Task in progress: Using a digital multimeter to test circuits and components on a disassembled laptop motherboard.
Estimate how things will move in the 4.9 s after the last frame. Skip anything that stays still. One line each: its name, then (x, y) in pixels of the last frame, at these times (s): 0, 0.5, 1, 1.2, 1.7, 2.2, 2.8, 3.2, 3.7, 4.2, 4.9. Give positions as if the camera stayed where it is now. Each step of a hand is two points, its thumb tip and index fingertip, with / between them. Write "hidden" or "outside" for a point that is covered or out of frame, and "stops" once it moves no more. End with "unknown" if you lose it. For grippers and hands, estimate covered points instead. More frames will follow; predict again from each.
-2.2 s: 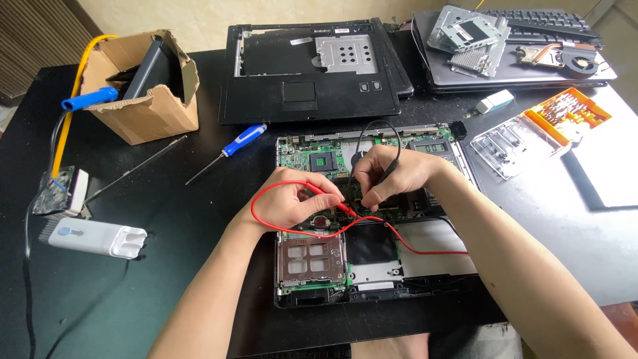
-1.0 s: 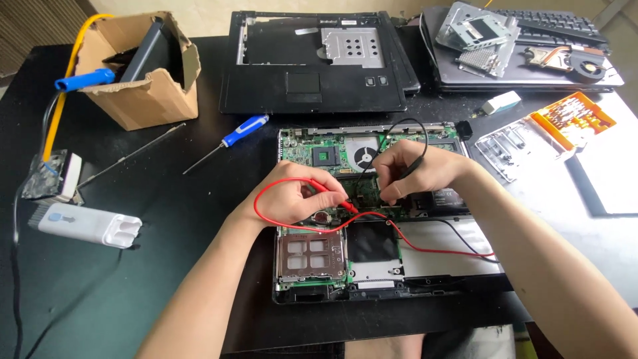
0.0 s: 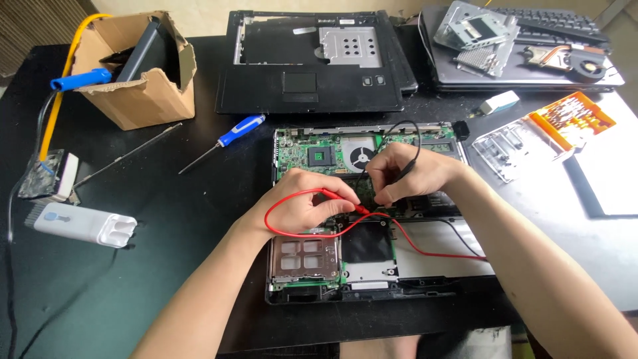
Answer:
red multimeter probe: (345, 200) (350, 201) (355, 202) (355, 201) (362, 197) (366, 198) (363, 200) (363, 201) (365, 200) (364, 203) (363, 204)
black multimeter probe: (400, 177) (412, 195) (419, 195) (420, 193) (420, 192) (421, 190) (421, 192) stops
left hand: (355, 203)/(361, 203) (359, 201)/(353, 203) (361, 198)/(356, 203) (361, 199)/(357, 203) (370, 194)/(368, 199) (375, 206)/(379, 196) (370, 202)/(376, 196) (371, 202)/(375, 196) (372, 202)/(374, 198) stops
right hand: (378, 202)/(382, 200) (386, 210)/(388, 207) (394, 207)/(396, 208) (395, 205)/(397, 206) (399, 206)/(399, 205) (404, 205)/(408, 202) (398, 206)/(401, 205) stops

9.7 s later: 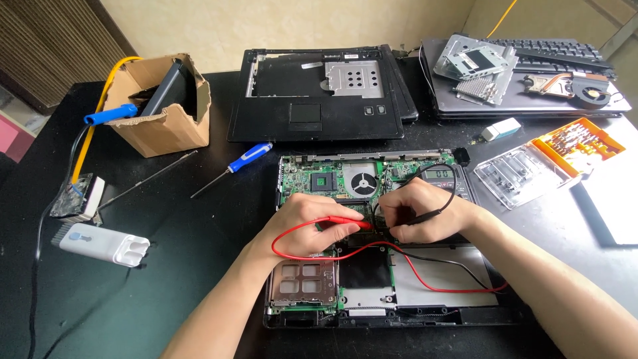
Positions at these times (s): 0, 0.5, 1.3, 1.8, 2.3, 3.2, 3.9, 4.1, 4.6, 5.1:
left hand: (357, 224)/(364, 220) (360, 231)/(369, 224) (359, 230)/(367, 223) (359, 229)/(367, 223) (359, 229)/(366, 223) (358, 228)/(366, 223) (358, 229)/(366, 223) (358, 229)/(366, 223) (358, 224)/(365, 220) (360, 232)/(370, 232)

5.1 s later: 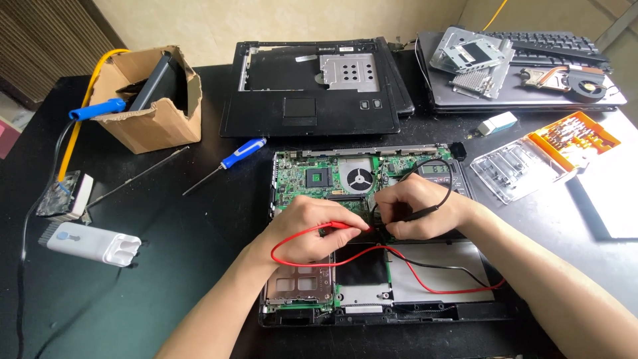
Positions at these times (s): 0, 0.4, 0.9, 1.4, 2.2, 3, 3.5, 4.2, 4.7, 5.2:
red multimeter probe: (349, 227) (347, 227) (347, 228) (348, 228) (349, 228) (349, 226) (346, 222) (347, 221) (348, 200) (351, 203)
black multimeter probe: (414, 215) (413, 215) (414, 215) (414, 215) (415, 214) (405, 212) (385, 194) (476, 134) (428, 165) (442, 171)
left hand: (357, 229)/(367, 228) (355, 229)/(364, 230) (355, 229)/(364, 230) (356, 230)/(364, 232) (360, 234)/(368, 233) (359, 231)/(365, 228) (358, 226)/(364, 225) (355, 229)/(359, 225) (351, 206)/(361, 199) (347, 211)/(361, 197)
right hand: (387, 228)/(390, 227) (387, 229)/(390, 228) (388, 229)/(391, 227) (388, 229)/(389, 227) (388, 230)/(389, 227) (383, 231)/(383, 228) (375, 215)/(373, 200) (470, 136)/(471, 141) (412, 172)/(410, 170) (433, 165)/(424, 165)

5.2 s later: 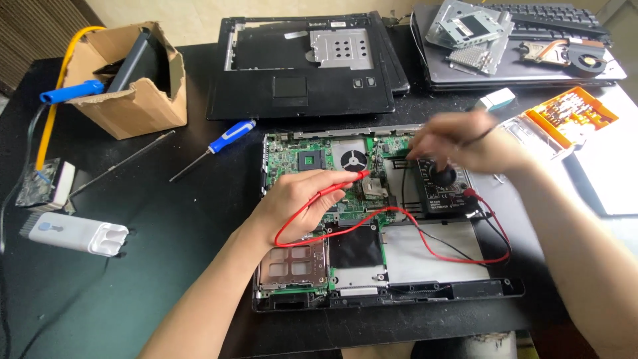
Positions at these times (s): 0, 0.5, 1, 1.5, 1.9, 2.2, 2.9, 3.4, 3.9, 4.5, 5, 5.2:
black multimeter probe: (439, 148) (459, 131) (442, 130) (431, 135) (428, 141) (433, 124) (390, 189) (387, 188) stops
black digital multimeter: (444, 179) (442, 175) (438, 171) (441, 175) (434, 177) (425, 170) stops
left hand: (340, 191)/(355, 177) (342, 196)/(355, 178) (343, 199)/(356, 182) (344, 197)/(357, 180) (343, 199)/(357, 181) (345, 198)/(357, 178) (346, 184)/(360, 167) (354, 192)/(368, 177) (353, 192)/(366, 178) (353, 192)/(366, 178) (354, 189)/(361, 175) (354, 189)/(360, 176)
right hand: (429, 141)/(420, 143) (454, 174)/(460, 163) (438, 178)/(449, 164) (436, 168)/(447, 173) (433, 171)/(438, 172) (421, 161)/(434, 165) (378, 220)/(398, 219) (380, 215)/(400, 216) (377, 221)/(395, 216) (379, 218)/(394, 214) (374, 190)/(377, 184) (375, 189)/(378, 185)

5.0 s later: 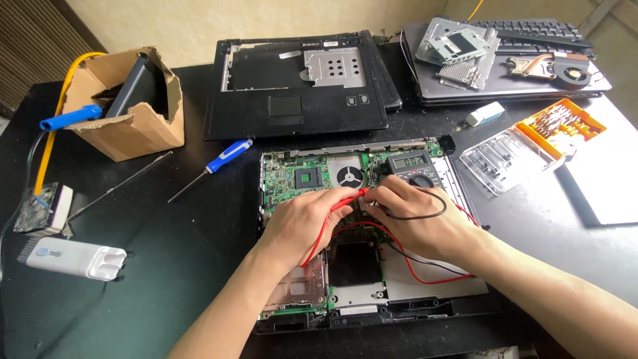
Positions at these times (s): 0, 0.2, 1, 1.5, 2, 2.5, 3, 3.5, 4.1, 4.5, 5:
red multimeter probe: (349, 198) (349, 198) (348, 203) (352, 203) (351, 204) (351, 205) (350, 206) (347, 199) (349, 203) (345, 193) (340, 167)
black multimeter probe: (377, 204) (378, 205) (382, 209) (384, 212) (390, 214) (387, 203) (385, 204) (387, 205) (386, 205) (381, 213) (404, 199)
left hand: (350, 208)/(357, 193) (350, 208)/(356, 194) (351, 209)/(357, 196) (352, 211)/(361, 197) (351, 213)/(359, 199) (350, 214)/(358, 199) (352, 214)/(358, 199) (349, 206)/(356, 194) (349, 210)/(357, 195) (342, 202)/(350, 189) (360, 166)/(350, 164)
right hand: (370, 208)/(373, 201) (371, 207)/(374, 203) (372, 207)/(373, 206) (374, 210)/(382, 217) (382, 210)/(378, 213) (374, 200)/(370, 197) (371, 202)/(368, 199) (376, 203)/(373, 200) (374, 203)/(372, 202) (370, 212)/(370, 204) (394, 199)/(393, 195)

